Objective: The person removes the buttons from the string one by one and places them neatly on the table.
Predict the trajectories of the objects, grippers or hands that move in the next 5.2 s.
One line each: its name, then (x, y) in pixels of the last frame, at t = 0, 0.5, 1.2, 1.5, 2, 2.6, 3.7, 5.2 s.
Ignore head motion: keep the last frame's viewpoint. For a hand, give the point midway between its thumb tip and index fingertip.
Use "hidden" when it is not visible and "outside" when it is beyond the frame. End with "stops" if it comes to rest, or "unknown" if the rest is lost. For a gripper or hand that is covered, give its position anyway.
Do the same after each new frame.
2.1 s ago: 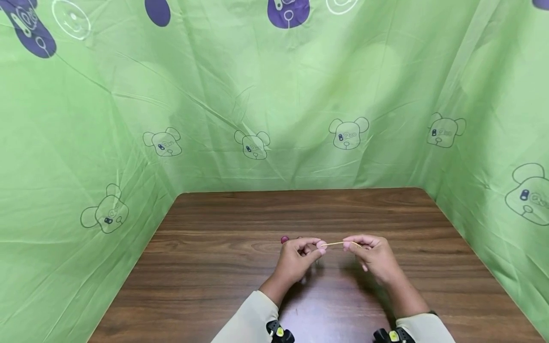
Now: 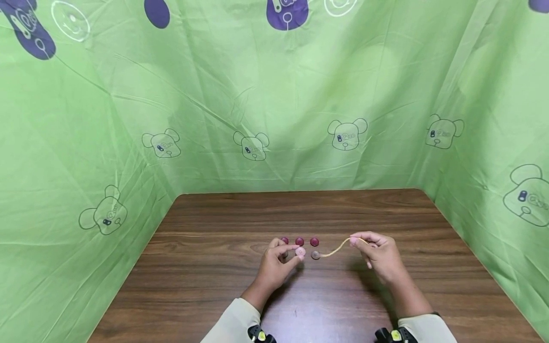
yellow string: (340, 247) (345, 243) (346, 242) (347, 241) (346, 241) (346, 242) (350, 257) (351, 259)
light pink button: (300, 252) (300, 255) (300, 263) (301, 265) stops
left hand: (301, 255) (301, 259) (301, 267) (301, 268) (301, 269) (301, 269) (300, 263) (313, 249)

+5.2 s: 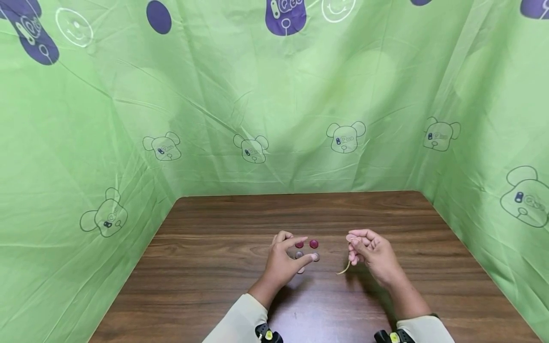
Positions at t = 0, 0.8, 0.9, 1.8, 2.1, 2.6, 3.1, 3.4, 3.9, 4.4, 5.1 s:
yellow string: (350, 260) (348, 255) (348, 255) (349, 258) (349, 258) (348, 258) (347, 260) (344, 248) (345, 244) stops
light pink button: (351, 238) (348, 239) (347, 239) (346, 240) (345, 240) (344, 243) (341, 244) (339, 244) (337, 244) (330, 245) (326, 248)
left hand: (312, 250) (324, 246) (326, 246) (340, 244) (342, 244) (345, 246) (345, 247) (342, 246) (339, 247) (333, 247) (328, 252)

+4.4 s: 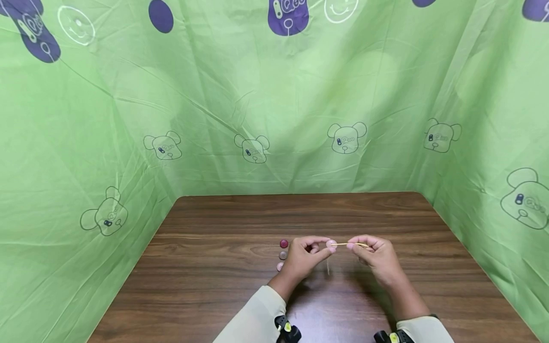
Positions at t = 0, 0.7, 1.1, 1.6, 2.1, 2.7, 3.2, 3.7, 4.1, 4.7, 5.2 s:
yellow string: (342, 244) (344, 243) (345, 242) (349, 242) (350, 242) (356, 246) (369, 237) stops
light pink button: (331, 245) (327, 248) (324, 250) (322, 252) (320, 254) (319, 255) (319, 259) (316, 262) (315, 265) (315, 269) (315, 269)
left hand: (334, 248) (328, 252) (326, 253) (325, 255) (321, 257) (319, 258) (321, 261) (317, 265) (316, 267) (316, 271) (316, 272)
right hand: (349, 247) (358, 244) (365, 240) (373, 237) (376, 237) (379, 236) stops

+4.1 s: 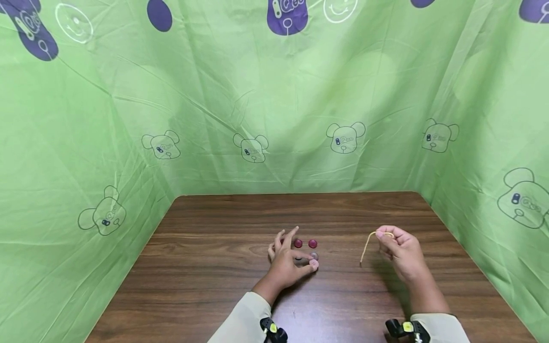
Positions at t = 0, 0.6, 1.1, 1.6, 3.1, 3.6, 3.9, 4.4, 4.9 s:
left hand: (314, 266) (315, 271) (315, 271) (316, 270) (281, 250) (271, 247) (271, 247) (269, 246) (267, 244)
right hand: (379, 235) (380, 235) (380, 235) (380, 236) (373, 236) (376, 235) (377, 232) (382, 234) (394, 230)

